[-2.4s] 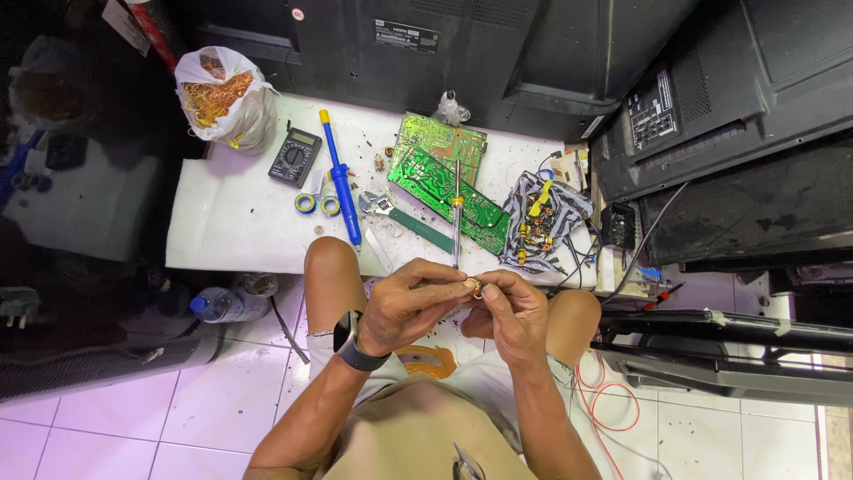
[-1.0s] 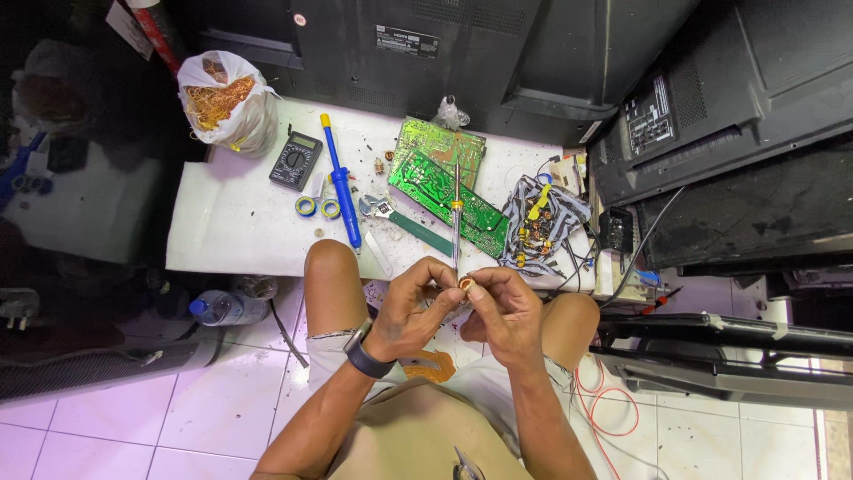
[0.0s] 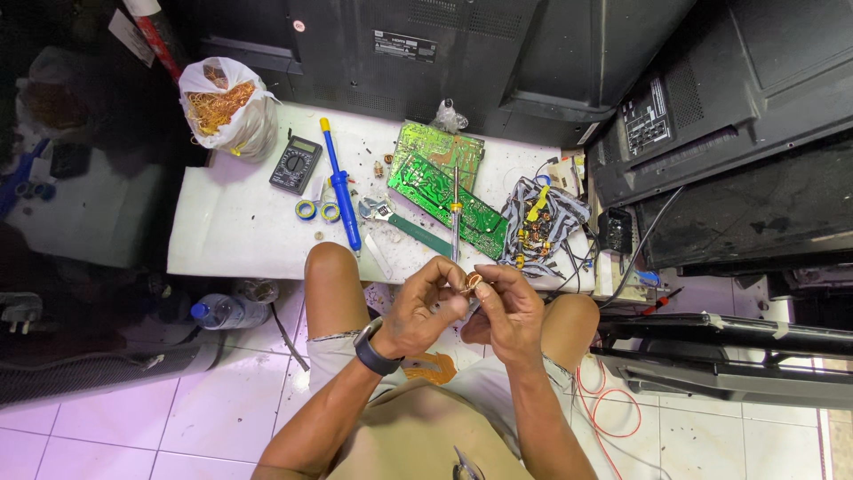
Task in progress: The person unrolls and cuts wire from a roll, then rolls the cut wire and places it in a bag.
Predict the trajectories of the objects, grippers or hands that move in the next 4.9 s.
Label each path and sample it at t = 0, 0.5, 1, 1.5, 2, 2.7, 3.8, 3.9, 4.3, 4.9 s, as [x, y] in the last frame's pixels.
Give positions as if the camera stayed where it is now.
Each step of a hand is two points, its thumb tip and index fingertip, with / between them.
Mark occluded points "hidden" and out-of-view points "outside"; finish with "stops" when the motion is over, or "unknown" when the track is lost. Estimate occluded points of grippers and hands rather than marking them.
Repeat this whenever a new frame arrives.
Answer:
small copper wire coil: [473, 281] [470, 287] [482, 280] [466, 301] [458, 289] [460, 279] [458, 286] [458, 290] [451, 284] [447, 275]
left hand: [467, 298]/[459, 292] [469, 299]/[453, 301] [460, 307]/[467, 290] [471, 309]/[478, 281] [464, 298]/[459, 273] [468, 289]/[456, 268] [457, 292]/[464, 274] [456, 293]/[462, 276] [451, 289]/[458, 273] [446, 282]/[445, 265]
right hand: [482, 288]/[481, 272] [483, 289]/[476, 275] [492, 282]/[478, 267] [476, 293]/[478, 262] [461, 302]/[460, 295] [465, 294]/[481, 273] [469, 292]/[471, 289] [473, 294]/[471, 296] [465, 294]/[469, 296] [495, 305]/[489, 307]

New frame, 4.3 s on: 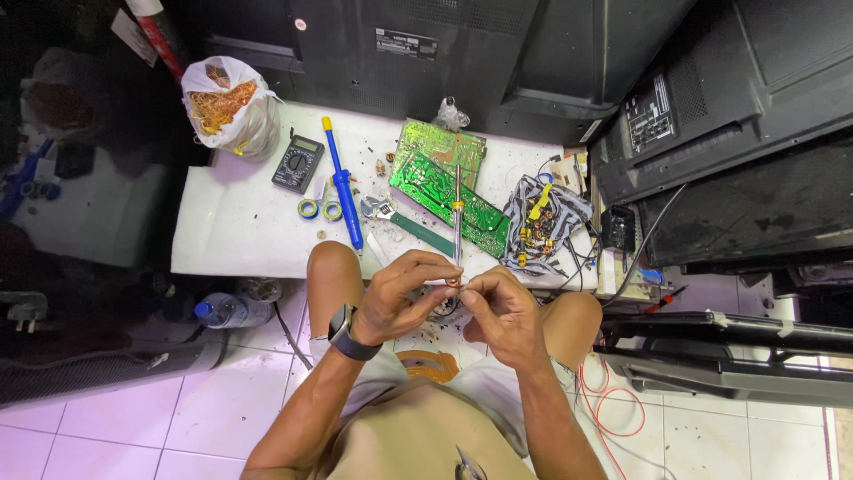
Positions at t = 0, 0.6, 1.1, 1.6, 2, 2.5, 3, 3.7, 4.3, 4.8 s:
left hand: [453, 287]/[460, 271] [448, 279]/[447, 263] [454, 285]/[451, 261] [463, 285]/[457, 263] [464, 283]/[457, 259] [463, 286]/[461, 263] [448, 272]/[452, 255] stops
right hand: [467, 292]/[471, 294] [497, 302]/[491, 305] [454, 288]/[456, 284] [461, 284]/[460, 282] [464, 288]/[480, 267] [473, 282]/[473, 273] [537, 329]/[527, 330] [452, 304]/[453, 293] [460, 284]/[457, 282] [471, 280]/[473, 273]

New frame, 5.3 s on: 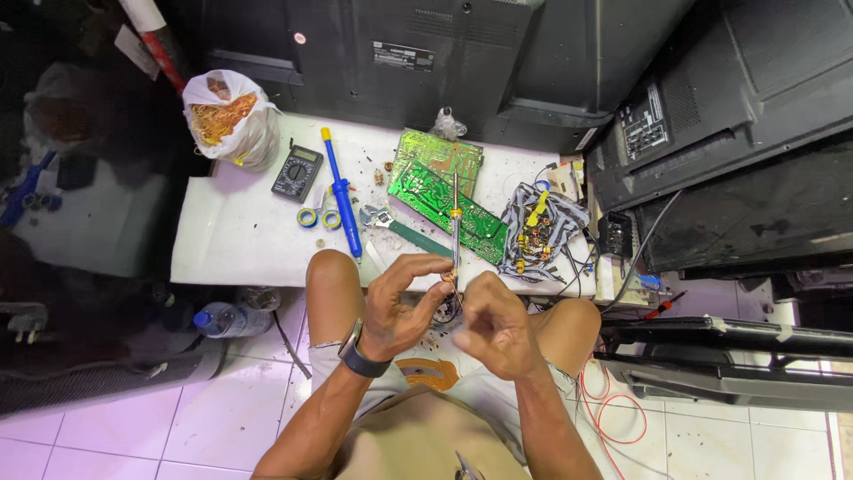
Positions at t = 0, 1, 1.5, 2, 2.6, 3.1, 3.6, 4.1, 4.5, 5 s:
small copper wire coil: [448, 276] [428, 242] [426, 251] [430, 265] [440, 267] [441, 265] [434, 259] [444, 266] [452, 274] [428, 256]
left hand: [450, 283]/[452, 264] [435, 252]/[427, 232] [432, 263]/[423, 245] [436, 277]/[418, 245] [446, 277]/[427, 242] [447, 274]/[427, 240] [442, 269]/[420, 236] [450, 277]/[429, 238] [455, 283]/[439, 236] [431, 268]/[408, 223]
right hand: [456, 329]/[472, 329] outside [492, 331]/[507, 354] [450, 278]/[449, 270] [447, 273]/[444, 274] [448, 277]/[449, 271] [450, 280]/[455, 266] [454, 279]/[454, 260] [484, 300]/[490, 301] [489, 300]/[481, 280]

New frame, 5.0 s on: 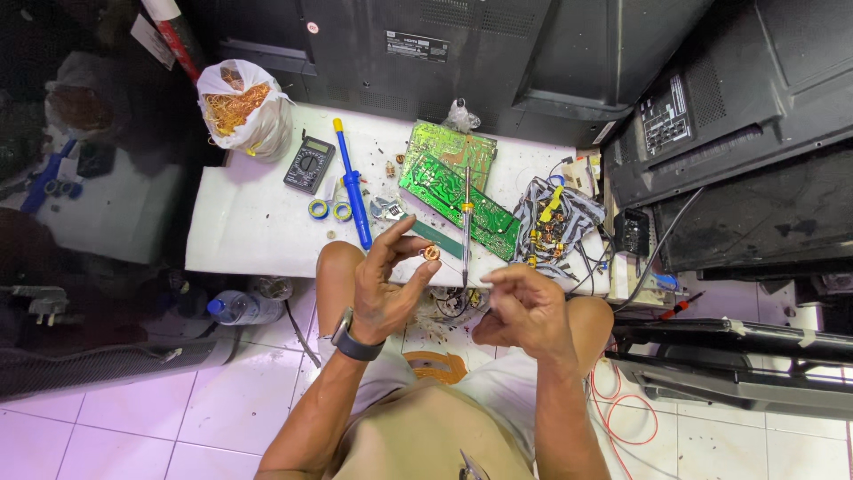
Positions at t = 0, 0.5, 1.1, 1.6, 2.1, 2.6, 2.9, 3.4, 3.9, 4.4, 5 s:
small copper wire coil: [432, 252] [448, 261] [454, 263] [455, 266] [426, 246] [438, 254] [442, 255] [436, 253] [445, 261] [398, 235] [432, 252]
left hand: [435, 264]/[411, 218] [452, 271]/[425, 225] [460, 274]/[433, 226] [455, 275]/[439, 231] [430, 258]/[399, 213] [443, 263]/[412, 219] [446, 264]/[417, 220] [442, 262]/[411, 218] [451, 269]/[422, 219] [402, 244]/[367, 199] [438, 261]/[400, 212]
right hand: [494, 297]/[486, 276] [451, 274]/[449, 275] [460, 274]/[467, 260] [484, 283]/[487, 289] [463, 281]/[462, 261] [443, 273]/[442, 264] [445, 270]/[441, 269] [445, 279]/[442, 259] [454, 274]/[456, 261] [544, 307]/[518, 308] [444, 269]/[434, 268]

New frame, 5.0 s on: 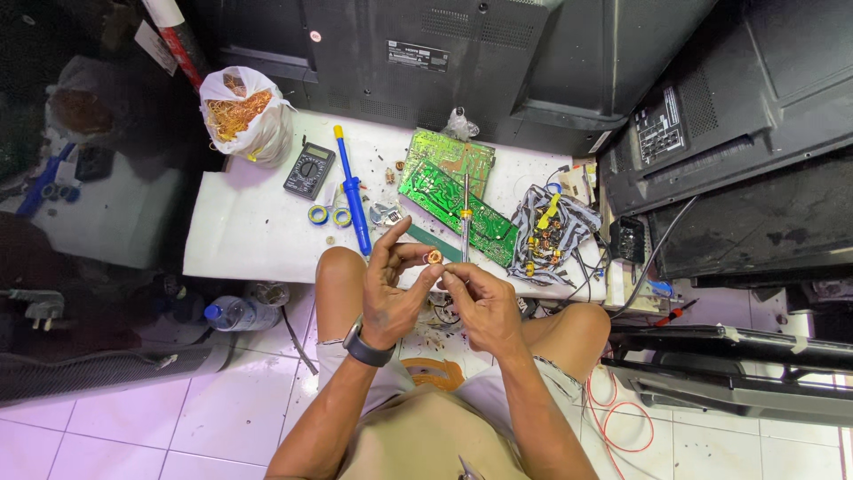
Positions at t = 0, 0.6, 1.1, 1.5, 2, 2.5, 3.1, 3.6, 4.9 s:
small copper wire coil: [435, 257] [446, 265] [439, 257] [445, 264] [410, 243] [417, 247] [428, 253] [433, 260] [420, 240]
left hand: [440, 267]/[403, 217] [451, 276]/[416, 222] [444, 267]/[411, 215] [442, 275]/[421, 229] [414, 253]/[380, 207] [425, 256]/[385, 209] [437, 264]/[399, 214] [445, 270]/[427, 235] [426, 250]/[393, 208]
right hand: [445, 274]/[436, 274] [457, 273]/[457, 264] [466, 268]/[466, 263] [443, 278]/[457, 272] [475, 305]/[477, 318] [438, 289]/[434, 273] [429, 268]/[426, 266] [432, 270]/[441, 251] [466, 318]/[467, 320]

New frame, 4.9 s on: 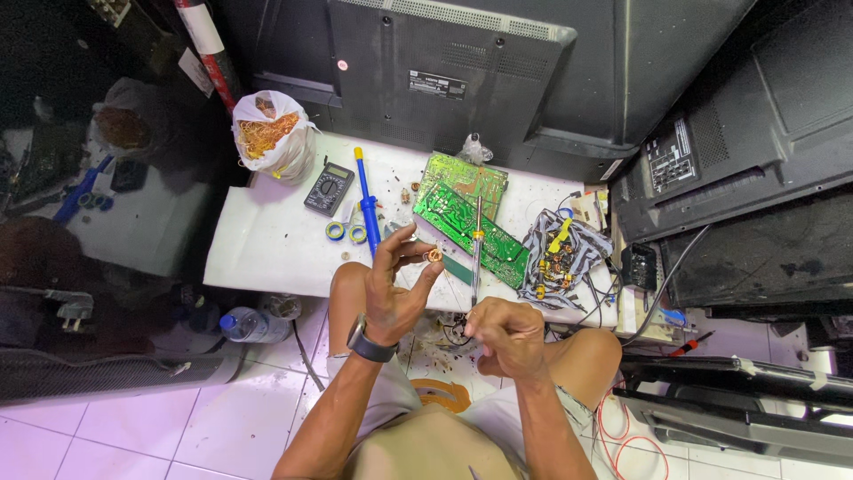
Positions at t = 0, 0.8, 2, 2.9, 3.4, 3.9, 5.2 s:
small copper wire coil: [435, 255] [433, 263] [442, 273] [444, 272] [450, 277] [433, 264] [440, 269]
left hand: [440, 265]/[410, 224] [438, 271]/[416, 234] [452, 281]/[444, 256] [447, 280]/[448, 257] [453, 284]/[451, 262] [432, 272]/[435, 246] [447, 275]/[442, 254]
right hand: [477, 332]/[478, 335] [437, 295]/[446, 274] [456, 288]/[455, 275] [460, 288]/[460, 282] [459, 288]/[460, 285] [500, 262]/[501, 243] [445, 280]/[441, 275]

